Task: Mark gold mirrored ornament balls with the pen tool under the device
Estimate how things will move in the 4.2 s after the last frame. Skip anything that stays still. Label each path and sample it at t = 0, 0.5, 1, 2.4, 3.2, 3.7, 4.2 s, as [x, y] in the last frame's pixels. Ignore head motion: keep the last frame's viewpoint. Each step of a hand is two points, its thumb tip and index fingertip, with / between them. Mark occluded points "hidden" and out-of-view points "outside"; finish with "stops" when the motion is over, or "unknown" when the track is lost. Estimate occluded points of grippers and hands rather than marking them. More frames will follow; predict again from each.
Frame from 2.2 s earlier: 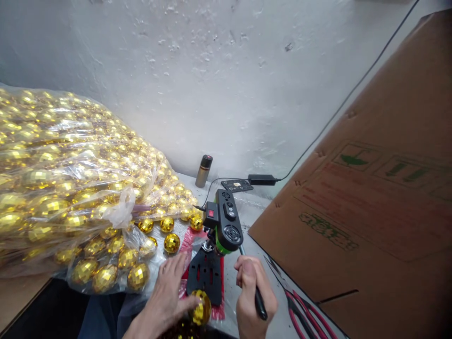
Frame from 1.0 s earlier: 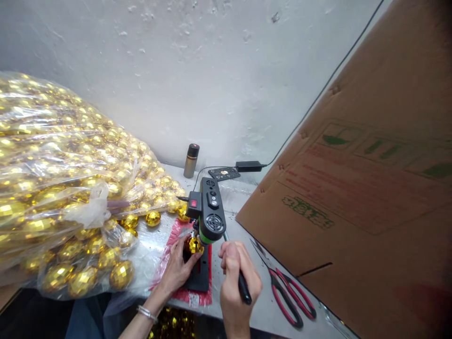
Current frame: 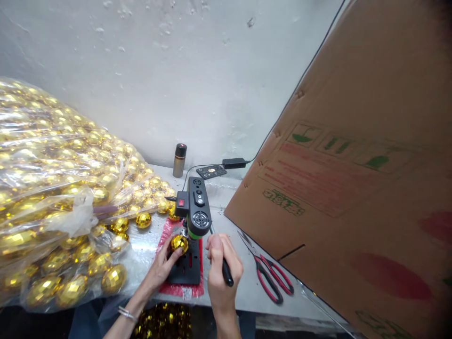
drill press lever with black grip: [227, 271] [224, 273] [218, 285] [216, 286] [226, 271] [221, 277] [227, 266]
gold mirrored ball: [179, 245] [186, 252] [187, 253] [187, 253] [180, 271] hidden hidden
gold mirrored ball: [143, 220] [143, 220] [143, 220] [143, 220] [143, 220] [155, 221] [182, 245]
left hand: [179, 246]/[176, 233] [189, 260]/[186, 241] [189, 262]/[186, 243] [189, 261]/[185, 243] [182, 279]/[178, 252] [160, 223]/[159, 212] [185, 246]/[180, 235]
right hand: [217, 239]/[209, 259] [215, 243]/[205, 258] [211, 257]/[202, 272] [211, 260]/[202, 270] [215, 239]/[207, 256] [214, 247]/[204, 262] [218, 235]/[211, 258]

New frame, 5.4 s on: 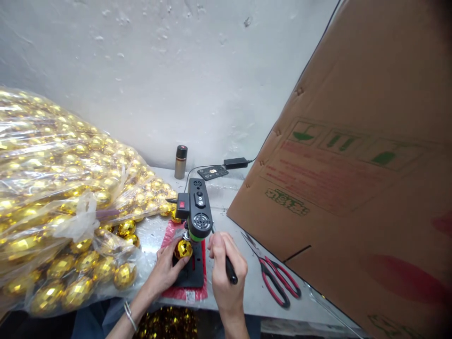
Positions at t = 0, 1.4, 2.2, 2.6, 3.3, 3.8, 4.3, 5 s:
drill press lever with black grip: [230, 268] [221, 294] [221, 294] [219, 292] [225, 283] [224, 284] [230, 271] [229, 277]
gold mirrored ball: [184, 250] [189, 254] [188, 254] [188, 254] [181, 285] hidden hidden hidden
gold mirrored ball: [131, 242] [131, 242] [131, 242] [131, 242] [131, 242] [139, 237] [176, 247] [189, 254]
left hand: [186, 256]/[184, 239] [193, 267]/[190, 249] [192, 267]/[191, 248] [193, 266]/[191, 247] [182, 282]/[178, 254] [145, 240]/[145, 229] [179, 245]/[175, 238] [193, 262]/[190, 245]
right hand: [218, 237]/[213, 260] [213, 263]/[204, 274] [214, 263]/[203, 275] [213, 265]/[203, 275] [217, 247]/[206, 263] [215, 251]/[206, 267] [218, 238]/[209, 258] [217, 243]/[208, 260]

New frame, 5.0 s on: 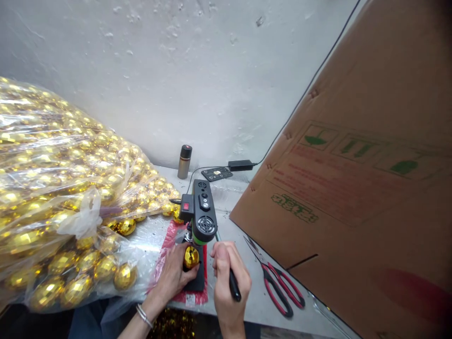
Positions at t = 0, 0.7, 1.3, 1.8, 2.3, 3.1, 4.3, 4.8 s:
drill press lever with black grip: [234, 284] [222, 298] [222, 299] [213, 295] [227, 290] [234, 276] [225, 301] [224, 301]
gold mirrored ball: [191, 256] [191, 257] [191, 257] [190, 257] [170, 292] hidden hidden hidden
gold mirrored ball: [126, 226] [126, 226] [126, 226] [126, 226] [143, 235] [172, 250] [191, 257] [191, 256]
left hand: [194, 264]/[191, 246] [195, 266]/[191, 250] [196, 266]/[191, 249] [196, 264]/[191, 247] [133, 230]/[136, 220] [176, 241]/[176, 243] [194, 269]/[191, 252] [194, 268]/[191, 253]
right hand: [222, 248]/[212, 265] [217, 268]/[205, 277] [216, 268]/[205, 276] [213, 270]/[203, 279] [218, 256]/[207, 270] [223, 243]/[213, 263] [217, 267]/[206, 278] [217, 270]/[206, 281]

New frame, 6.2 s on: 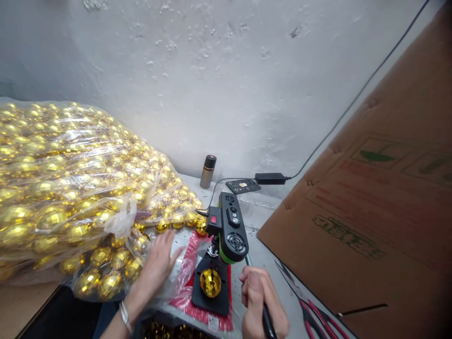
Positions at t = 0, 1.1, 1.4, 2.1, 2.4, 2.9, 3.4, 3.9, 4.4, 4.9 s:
drill press lever with black grip: [267, 321] [263, 322] [265, 323] [273, 316] [272, 321] [257, 336] [256, 336] [255, 334] [242, 326] [277, 310]
gold mirrored ball: [162, 226] [203, 267] [207, 271] [215, 276] [215, 275] [216, 275] [215, 275] [214, 275] [214, 274] [208, 287]
left hand: [178, 252]/[175, 235] [207, 273]/[203, 253] [208, 281]/[206, 257] [211, 290]/[215, 265] [215, 290]/[213, 262] [215, 293]/[212, 264] [215, 293]/[212, 264] [215, 292]/[213, 263] [216, 293]/[214, 262] [210, 306]/[211, 269]
right hand: [251, 273]/[240, 288] [249, 279]/[238, 292] [252, 277]/[240, 290] [255, 267]/[244, 285] [254, 273]/[243, 289] [246, 293]/[234, 304] [246, 294]/[232, 301] [247, 292]/[234, 303] [239, 296]/[227, 302] [257, 264]/[245, 282]

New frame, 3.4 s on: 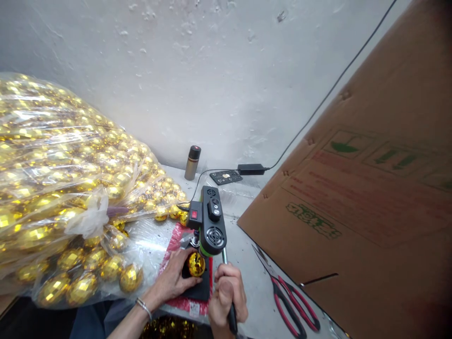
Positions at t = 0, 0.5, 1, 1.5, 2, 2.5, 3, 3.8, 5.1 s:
drill press lever with black grip: [232, 317] [232, 316] [221, 309] [252, 295] [240, 305] [245, 300] [246, 297] [232, 316] [216, 305]
gold mirrored ball: [196, 265] [195, 265] [195, 265] [188, 279] [159, 309] hidden hidden hidden hidden
gold mirrored ball: [160, 214] [160, 214] [160, 214] [160, 214] [169, 229] [180, 251] [191, 259] [196, 264] [198, 264]
left hand: [198, 279]/[196, 253] [197, 278]/[197, 251] [198, 279]/[197, 251] [192, 292]/[194, 257] unknown
right hand: [225, 280]/[212, 288] [226, 278]/[213, 290] [219, 282]/[208, 288] [235, 254]/[223, 271] [230, 265]/[217, 279] [233, 261]/[220, 278] [233, 258]/[221, 277] [224, 278]/[212, 288] [213, 284]/[204, 289]

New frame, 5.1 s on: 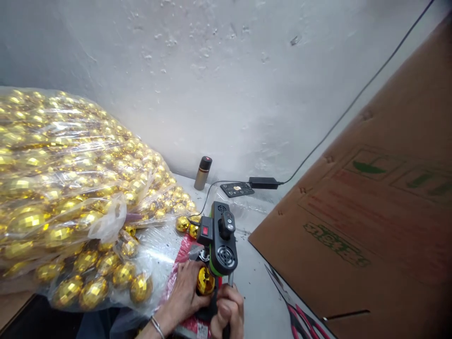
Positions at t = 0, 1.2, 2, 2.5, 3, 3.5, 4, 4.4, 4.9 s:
drill press lever with black grip: [227, 330] [254, 335] [252, 332] [251, 333] [254, 333] [255, 335] outside outside outside
gold mirrored ball: [205, 280] [167, 261] [167, 261] hidden hidden hidden hidden hidden hidden
gold mirrored ball: [182, 224] [182, 234] [173, 295] [176, 299] [198, 280] [204, 283] [207, 282] stops
left hand: [206, 294]/[206, 271] [185, 236]/[181, 226] [171, 273]/[169, 263] [171, 273]/[176, 275] [201, 275]/[193, 257] [205, 290]/[202, 265] [208, 288]/[205, 267] stops
right hand: [223, 305]/[213, 309] [243, 286]/[229, 299] [240, 287]/[229, 303] [240, 288]/[229, 304] [241, 287]/[229, 300] [243, 288]/[229, 299] [239, 295]/[226, 308] [236, 301]/[221, 308] [237, 303]/[223, 312]

